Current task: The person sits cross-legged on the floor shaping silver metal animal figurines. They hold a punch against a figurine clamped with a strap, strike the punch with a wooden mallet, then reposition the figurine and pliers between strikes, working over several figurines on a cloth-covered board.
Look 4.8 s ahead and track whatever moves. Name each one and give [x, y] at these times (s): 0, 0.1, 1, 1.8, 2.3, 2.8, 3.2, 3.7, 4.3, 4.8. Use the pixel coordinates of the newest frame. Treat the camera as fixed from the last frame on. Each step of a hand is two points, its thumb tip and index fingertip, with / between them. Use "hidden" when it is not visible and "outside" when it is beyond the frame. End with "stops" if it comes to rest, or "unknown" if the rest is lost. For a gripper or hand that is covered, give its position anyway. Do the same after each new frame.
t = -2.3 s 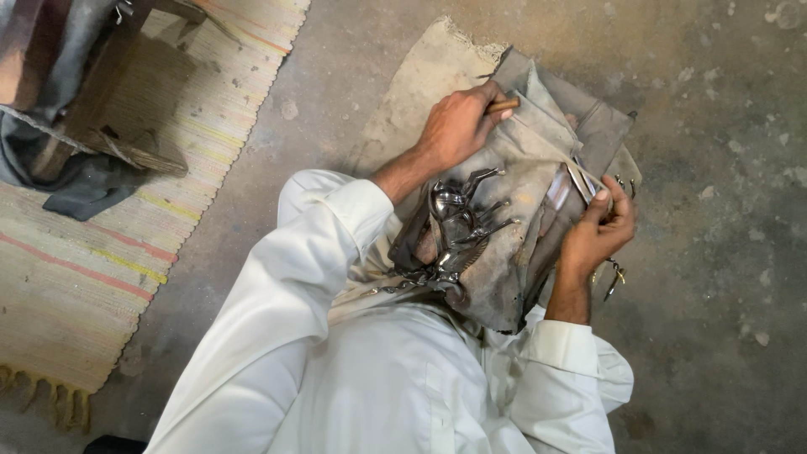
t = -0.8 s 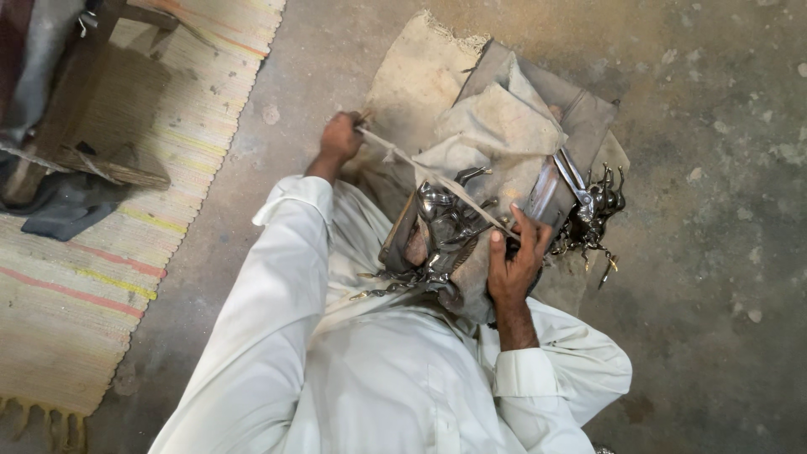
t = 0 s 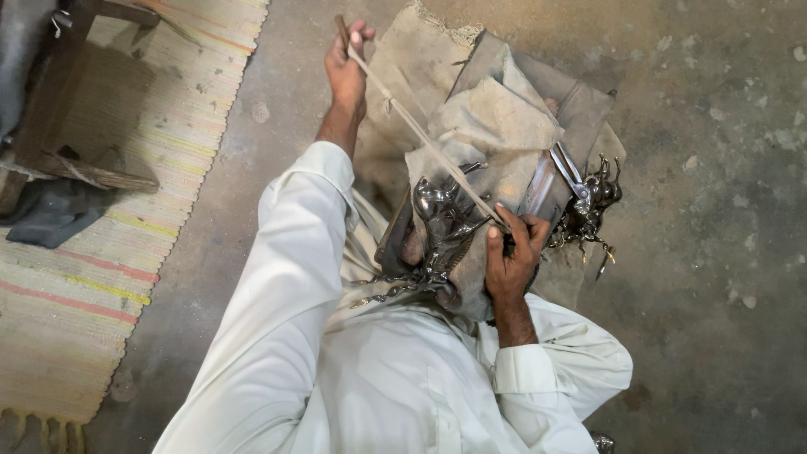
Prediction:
small brown punch: [343, 34] [351, 21] hidden hidden hidden [372, 164] [362, 159] [392, 157] [424, 164] hidden
beige cloth strap: [426, 139] [427, 141] [439, 180] [447, 182] [448, 181] [454, 184] [459, 210] stops
dark wooden mallet stick: hidden hidden hidden hidden hidden hidden hidden hidden [622, 203] [568, 165]
left hand: outside outside [363, 184]/[373, 178] [419, 199]/[415, 187] [418, 203]/[422, 183] [382, 172]/[390, 157] [381, 178]/[378, 156] [409, 186]/[408, 164] [435, 189]/[431, 167] [444, 192]/[436, 172]
right hand: [487, 216]/[498, 193] [486, 218]/[498, 194] [489, 223]/[499, 202] [491, 219]/[500, 197] [492, 223]/[502, 201] [493, 226]/[505, 203] [583, 224]/[595, 214] [529, 236]/[507, 229] [587, 227]/[605, 208] [577, 178]/[553, 140]

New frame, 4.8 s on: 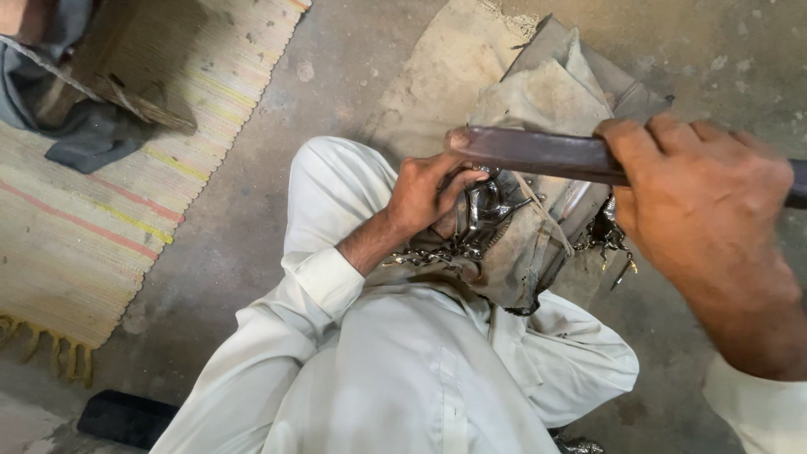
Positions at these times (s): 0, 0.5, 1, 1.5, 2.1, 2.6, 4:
small brown punch: hidden hidden hidden hidden [466, 122] [485, 125] [453, 126]
dark wooden mallet stick: [618, 160] [621, 169] [620, 180] [621, 191] [624, 177] [635, 121] [624, 76]
left hand: [477, 176]/[473, 155] [479, 181]/[473, 157] [478, 184]/[472, 155] [474, 188]/[470, 169] [475, 149]/[476, 125] [477, 151]/[486, 128] [475, 152]/[469, 130]
right hand: [623, 175]/[608, 131] [632, 186]/[633, 151] [634, 203]/[632, 158] [649, 204]/[646, 185] [602, 213]/[620, 203] [636, 146]/[630, 103] [602, 82]/[588, 49]

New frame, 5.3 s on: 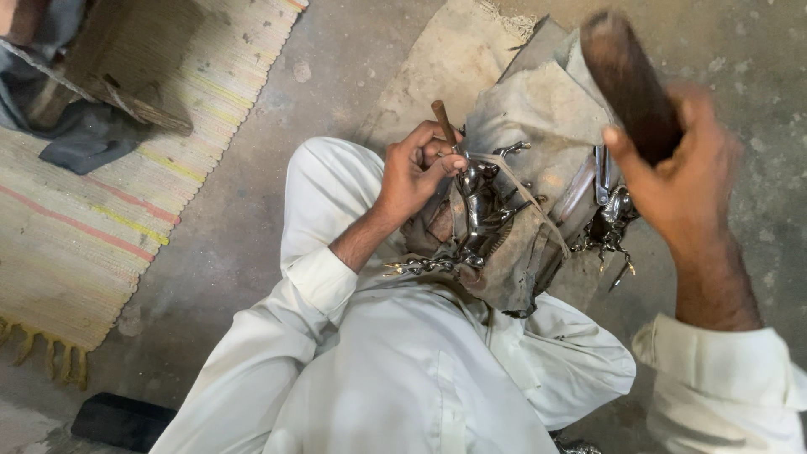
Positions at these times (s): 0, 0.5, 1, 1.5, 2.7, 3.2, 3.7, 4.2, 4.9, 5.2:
small brown punch: [446, 129] [448, 127] [454, 132] [473, 138] [445, 144] [471, 152] [482, 169] [447, 161] stops
dark wooden mallet stick: [641, 103] [611, 65] [604, 83] [626, 99] [589, 92] [614, 112] [627, 151] [594, 132] [602, 132] [587, 136]
left hand: [465, 153]/[461, 132] [470, 153]/[464, 131] [471, 156]/[468, 135] [473, 162]/[481, 141] [468, 162]/[460, 146] [468, 167]/[483, 147] [462, 179]/[487, 161] [463, 169]/[463, 151] [461, 171]/[450, 154] [466, 171]/[462, 154]
right hand: [610, 139]/[658, 107] [560, 68]/[544, 37] [581, 97]/[585, 62] [632, 122]/[623, 74] [602, 106]/[580, 74] [638, 136]/[636, 101] [645, 200]/[643, 161] [615, 142]/[613, 124] [586, 126]/[586, 118] [581, 152]/[581, 114]

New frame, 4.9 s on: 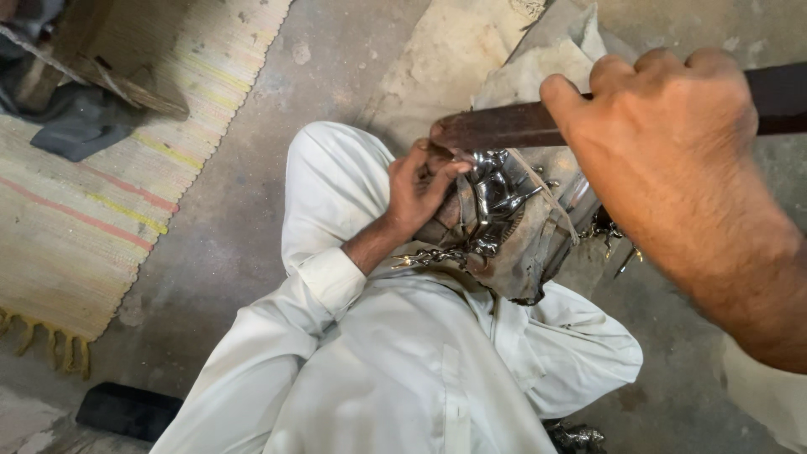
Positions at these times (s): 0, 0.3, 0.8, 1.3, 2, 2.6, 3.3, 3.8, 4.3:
small brown punch: [456, 143] [457, 142] [472, 158] hidden hidden hidden hidden hidden hidden
dark wooden mallet stick: [618, 113] [602, 117] [617, 132] [626, 175] [609, 150] [606, 156] [621, 169] [635, 189] [634, 202]
left hand: [467, 156]/[455, 139] [471, 156]/[468, 139] [472, 165]/[481, 150] [466, 171]/[493, 151] [462, 161]/[474, 155] [466, 168]/[472, 161] [474, 167]/[496, 145] [477, 180]/[499, 157] [483, 180]/[506, 150]
right hand: [601, 108]/[601, 99] [594, 135]/[597, 94] [649, 162]/[646, 106] [663, 195]/[649, 155] [622, 152]/[604, 130] [599, 154]/[596, 133] [652, 192]/[639, 151] [667, 218]/[669, 189] [661, 231]/[670, 201]

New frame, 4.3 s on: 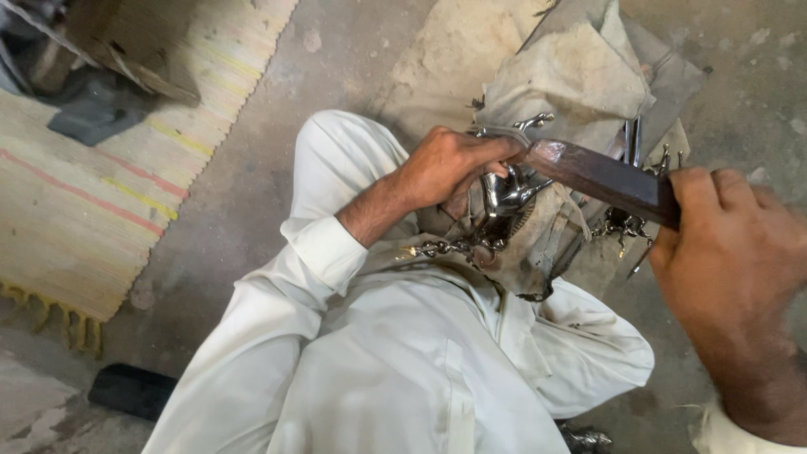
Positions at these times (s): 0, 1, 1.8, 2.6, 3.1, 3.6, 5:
small brown punch: hidden hidden [468, 153] [496, 183] [481, 141] [517, 143] [499, 130]
dark wooden mallet stick: [649, 197] [647, 205] [634, 184] [652, 212] [637, 178] [668, 164] [675, 190]
left hand: [493, 172]/[517, 142] [483, 175]/[507, 155] [477, 164]/[476, 152] [479, 183]/[495, 160] [487, 159]/[481, 130] [495, 167]/[510, 137] [501, 160]/[495, 136]
right hand: [678, 228]/[688, 197] [673, 233]/[674, 201] [640, 196]/[657, 155] [668, 225]/[651, 178] [659, 186]/[666, 155] [678, 197]/[694, 148] [637, 216]/[672, 194]

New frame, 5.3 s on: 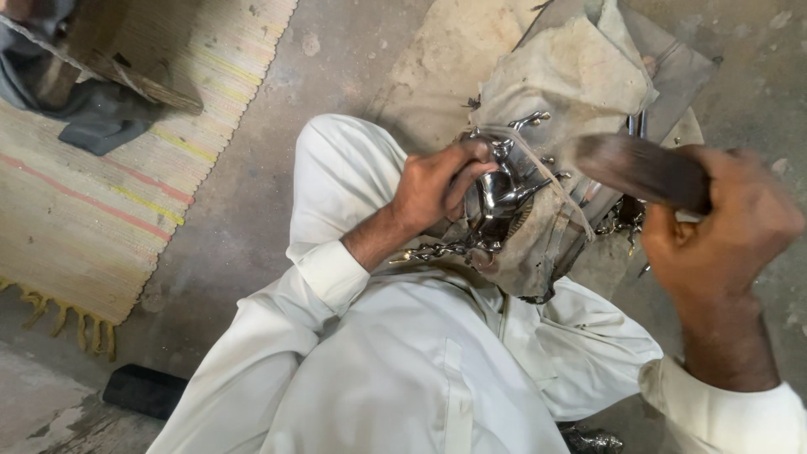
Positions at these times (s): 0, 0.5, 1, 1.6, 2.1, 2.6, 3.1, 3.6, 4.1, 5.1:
small brown punch: [483, 153] [475, 151] [505, 143] [531, 134] [537, 150] [513, 162] [493, 126] [519, 136] [544, 146] [545, 170]
dark wooden mallet stick: [675, 179] [641, 186] [658, 148] [673, 160] [678, 195] [701, 190] [659, 181] [647, 177] [682, 172] [709, 235]
left hand: [484, 167]/[483, 146] [476, 166]/[477, 147] [500, 164]/[494, 142] [512, 159]/[514, 136] [512, 162]/[524, 143] [485, 170]/[509, 145] [497, 156]/[488, 130] [498, 165]/[497, 147] [522, 164]/[531, 139] [514, 176]/[539, 160]
right hand: [648, 193]/[659, 166] [671, 199]/[666, 165] [691, 191]/[677, 127] [691, 196]/[705, 164] [666, 211]/[695, 185] [671, 207]/[690, 184] [641, 204]/[673, 182] [666, 200]/[670, 164] [672, 208]/[696, 177] [634, 239]/[674, 231]

